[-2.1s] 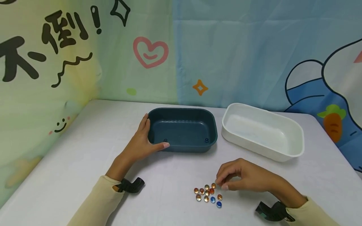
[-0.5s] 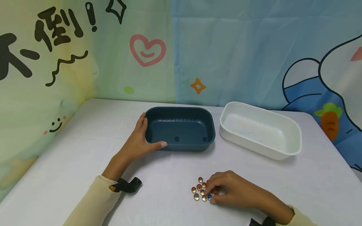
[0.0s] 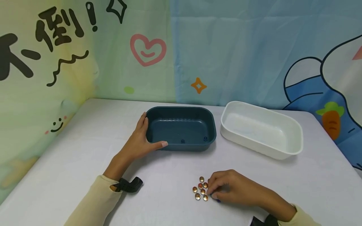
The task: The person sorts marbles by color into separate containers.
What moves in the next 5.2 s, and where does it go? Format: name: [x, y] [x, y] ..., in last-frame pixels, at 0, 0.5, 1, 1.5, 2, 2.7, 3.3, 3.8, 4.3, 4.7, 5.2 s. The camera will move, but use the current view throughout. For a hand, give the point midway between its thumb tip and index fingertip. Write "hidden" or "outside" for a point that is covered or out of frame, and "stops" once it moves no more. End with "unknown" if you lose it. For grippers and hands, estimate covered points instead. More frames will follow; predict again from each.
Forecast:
blue glass marble: hidden hidden hidden [211, 163] [206, 139] [203, 121] [201, 107] [192, 120] [181, 135] stops
right hand: [212, 193] [212, 193] [214, 188] [215, 161] [212, 139] [212, 119] [205, 107] [201, 109] [201, 108] [200, 111] [202, 117]

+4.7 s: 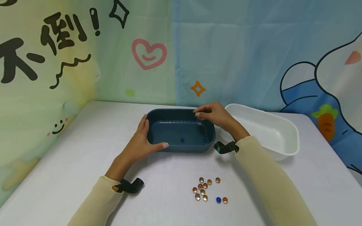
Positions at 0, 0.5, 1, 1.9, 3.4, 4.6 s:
right hand: [199, 113] [201, 119] [202, 137] [213, 169] [217, 195] [217, 193]

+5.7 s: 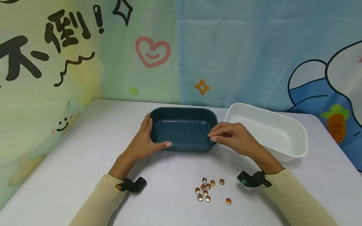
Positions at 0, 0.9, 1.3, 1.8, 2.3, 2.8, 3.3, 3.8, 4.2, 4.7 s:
blue glass marble: [209, 137] [201, 121] [198, 119] [183, 122] [165, 126] stops
right hand: [214, 137] [205, 120] [202, 119] [199, 112] [201, 110] [203, 113] [217, 118] [238, 128] [274, 129] [293, 132]

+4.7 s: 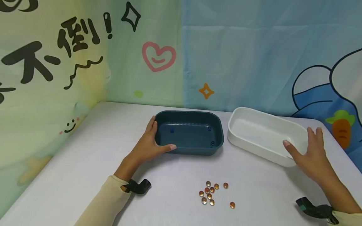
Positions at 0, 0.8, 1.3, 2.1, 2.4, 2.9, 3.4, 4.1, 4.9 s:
white plastic tub: [269, 137] [267, 137] [267, 137] [265, 139] [264, 142] [265, 144] stops
right hand: [297, 136] [294, 141] [294, 141] [293, 142] [293, 144] [294, 147] stops

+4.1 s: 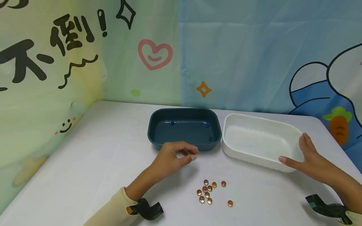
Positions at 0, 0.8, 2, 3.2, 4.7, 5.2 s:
amber glass marble: [206, 182] [206, 182] [206, 176] [224, 136] hidden [263, 137]
left hand: [201, 154] [212, 179] [210, 175] [228, 137] [235, 122] [234, 119]

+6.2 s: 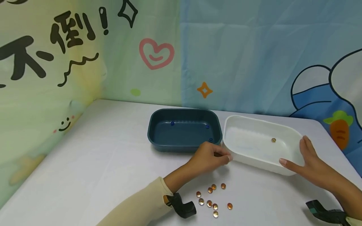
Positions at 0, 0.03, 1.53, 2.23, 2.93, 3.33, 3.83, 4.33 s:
amber glass marble: [223, 186] [223, 186] [223, 185] hidden hidden [230, 168] [236, 152] [236, 141]
left hand: [235, 157] [234, 158] [231, 182] [231, 180] [232, 170] [235, 162] [239, 146] [240, 137]

